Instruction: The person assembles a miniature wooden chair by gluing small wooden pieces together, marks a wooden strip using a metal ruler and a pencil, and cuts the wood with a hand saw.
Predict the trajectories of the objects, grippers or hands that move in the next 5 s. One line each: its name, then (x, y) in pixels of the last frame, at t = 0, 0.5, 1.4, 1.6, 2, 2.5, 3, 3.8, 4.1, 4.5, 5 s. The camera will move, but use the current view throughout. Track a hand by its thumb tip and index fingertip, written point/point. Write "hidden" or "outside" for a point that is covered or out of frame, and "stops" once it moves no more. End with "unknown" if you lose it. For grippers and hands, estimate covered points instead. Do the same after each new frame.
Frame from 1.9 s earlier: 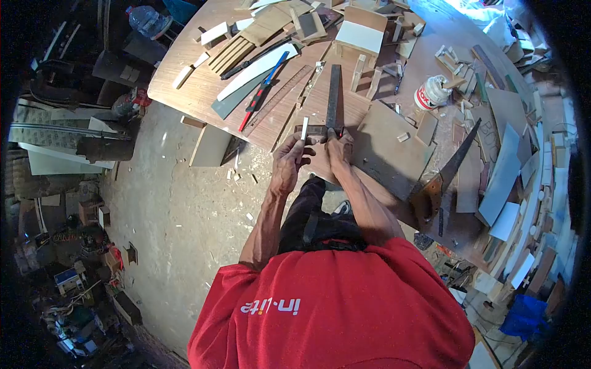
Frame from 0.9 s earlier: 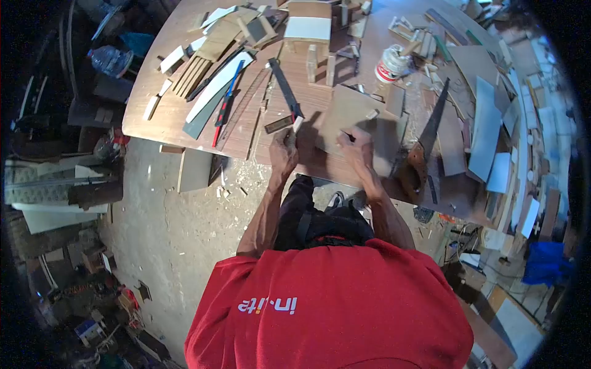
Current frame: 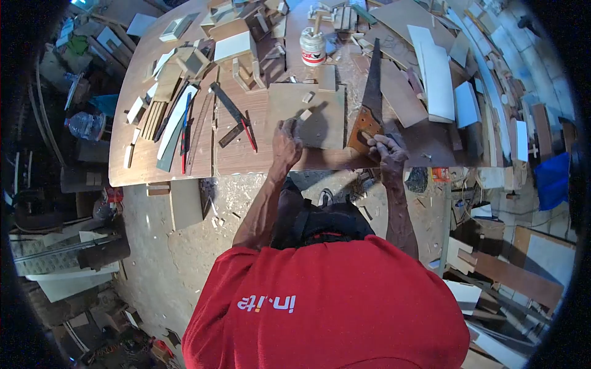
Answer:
small pale wooden strip: (303, 118) (331, 127) (301, 128) (311, 136) (295, 128) (303, 132) (325, 127) (333, 124) (325, 122) (323, 119) (321, 116)
hand saw with wooden handle: (371, 103) (371, 103) (371, 103) (371, 103) (371, 103) (371, 103) (371, 103) (371, 103) (372, 107) (384, 112) (403, 128)
left hand: (297, 132)/(296, 122) (351, 135)/(350, 139) (323, 134)/(324, 142) (320, 143)/(319, 142) (315, 135)/(317, 144) (328, 134)/(340, 137) (333, 131)/(329, 149) (332, 131)/(328, 124) (319, 133)/(316, 127) (317, 128)/(315, 121) (314, 139)/(312, 124)
right hand: (380, 142)/(375, 138) (355, 161)/(347, 141) (350, 150)/(328, 139) (332, 155)/(322, 148) (332, 162)/(324, 157) (350, 136)/(344, 130) (345, 131)/(336, 139) (350, 157)/(359, 146) (357, 153)/(362, 141) (374, 142)/(379, 143) (386, 177)/(390, 178)

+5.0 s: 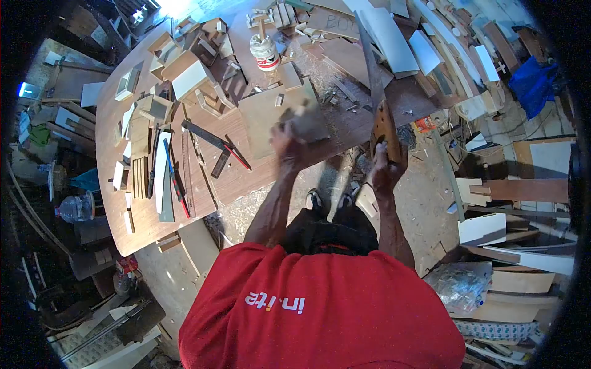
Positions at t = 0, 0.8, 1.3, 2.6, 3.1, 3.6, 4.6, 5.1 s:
small pale wooden strip: (297, 113) (321, 118) (320, 117) (318, 110) (317, 108) (314, 109) (319, 107) (324, 106)
hand saw with wooden handle: (378, 95) (362, 154) (359, 162) (355, 171) (358, 175) (364, 168) (346, 89) (345, 84)
left hand: (300, 137)/(292, 124) (316, 127)/(315, 118) (315, 122)/(316, 111) (317, 115)/(316, 108) (320, 117)/(315, 106) (318, 114)/(315, 102) (313, 116)/(313, 111) (318, 112)/(322, 113)
right hand: (381, 144)/(384, 144) (385, 199)/(387, 204) (377, 208)/(382, 200) (364, 214)/(372, 199) (365, 221)/(373, 206) (372, 213)/(379, 200) (342, 133)/(351, 109) (329, 108)/(327, 106)

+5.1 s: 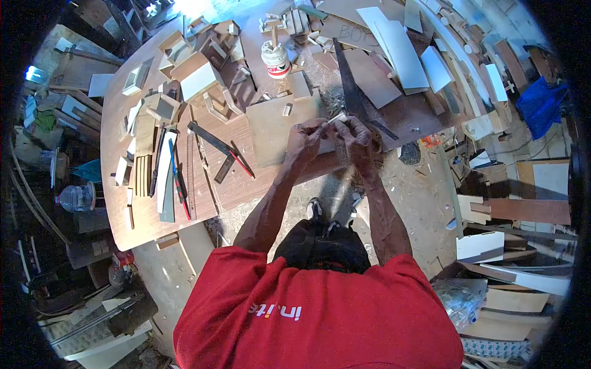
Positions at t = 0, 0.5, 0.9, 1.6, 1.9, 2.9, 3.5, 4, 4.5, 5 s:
small pale wooden strip: (332, 121) (327, 120) (330, 124) (346, 115) (324, 124) (320, 138) (310, 139) (312, 131) (317, 131) (326, 133)
flat dark metal blade: (384, 130) (384, 130) (384, 130) (384, 130) (384, 130) (385, 132) (383, 130) (387, 135) (395, 138) (333, 142)
thin wooden sliver offcut: hidden hidden (304, 119) (290, 111) (299, 107) stops
left hand: (326, 127)/(329, 128) (323, 121)/(324, 122) (317, 112)/(322, 121) (288, 113)/(285, 109) (320, 128)/(328, 123) (316, 147)/(313, 143) (307, 143)/(301, 137) (310, 136)/(306, 128) (313, 136)/(314, 130) (319, 131)/(323, 129)
right hand: (337, 123)/(335, 121) (334, 118)/(337, 116) (338, 120)/(339, 116) (361, 119)/(358, 118) (335, 142)/(338, 142) (388, 135)/(392, 131) (389, 136)/(394, 131) (393, 143)/(400, 144) (396, 144)/(397, 144) (341, 147)/(340, 143)

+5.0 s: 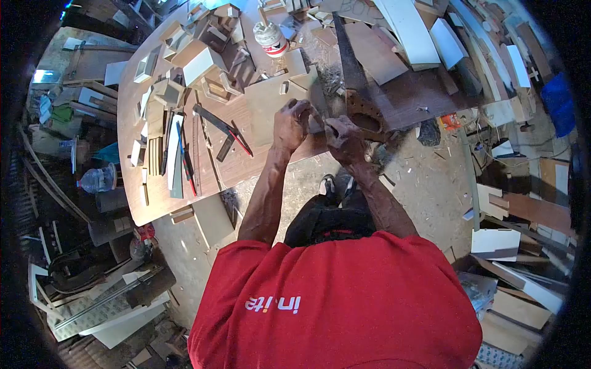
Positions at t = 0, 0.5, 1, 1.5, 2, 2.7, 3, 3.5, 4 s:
right hand: (330, 127)/(330, 122) (322, 125)/(325, 125) (326, 124)/(328, 121) (334, 124)/(334, 118) (327, 129)/(327, 118) (328, 124)/(327, 119) (322, 127)/(322, 119) (324, 128)/(325, 117) (322, 118)/(321, 112)

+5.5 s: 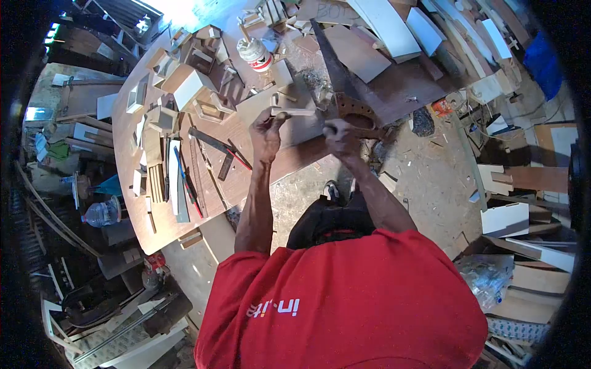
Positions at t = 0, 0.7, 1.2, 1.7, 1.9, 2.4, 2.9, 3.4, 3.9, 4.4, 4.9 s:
small pale wooden strip: (293, 112) (286, 118) (300, 125) (309, 128) (313, 128) (320, 139) (306, 131) (298, 134) (298, 135) (295, 123) (300, 113)
flat dark metal blade: (323, 121) (366, 93) (382, 96) stops
left hand: (283, 115)/(283, 107) (278, 123)/(277, 119) (293, 132)/(292, 121) (302, 132)/(302, 122) (304, 129)/(303, 117) (297, 133)/(298, 131) (285, 129)/(284, 128) (276, 131)/(283, 128) (279, 133)/(286, 136) (304, 133)/(301, 132) (305, 130)/(299, 126)
right hand: (327, 127)/(326, 122) (370, 110)/(371, 101) (323, 124)/(318, 110) (331, 135)/(326, 128) (329, 140)/(325, 139) (331, 148)/(328, 150) (322, 141)/(320, 136) (319, 147)/(317, 136) (311, 151)/(307, 151) (304, 140)/(307, 135) (316, 142)/(321, 126)

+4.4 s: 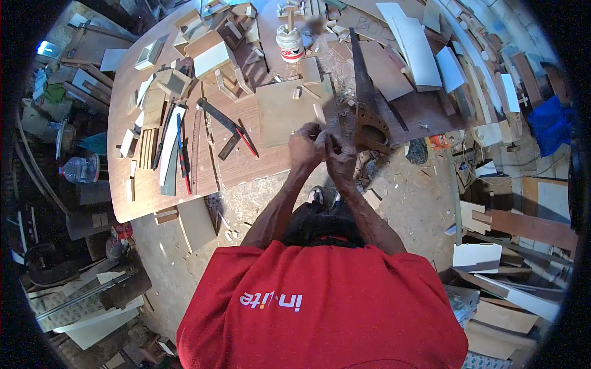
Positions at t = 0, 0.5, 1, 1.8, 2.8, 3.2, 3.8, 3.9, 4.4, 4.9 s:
small pale wooden strip: (320, 119) (325, 111) (322, 114) (331, 109) stops
hand saw with wooden handle: (365, 96) (365, 96) (363, 96) (359, 161) (356, 172) (357, 175) stops
left hand: (327, 131)/(323, 129) (326, 129)/(320, 123) (315, 123)/(315, 114) (329, 117)/(329, 107) (330, 111)/(328, 101) (333, 116)/(330, 107) (332, 113)/(330, 107) (331, 113)/(328, 97) (331, 114)/(330, 106) (333, 116)/(331, 104)
right hand: (326, 137)/(327, 133) (335, 142)/(343, 129) (359, 145)/(363, 131) (365, 209)/(372, 197) (357, 217)/(367, 204) stops

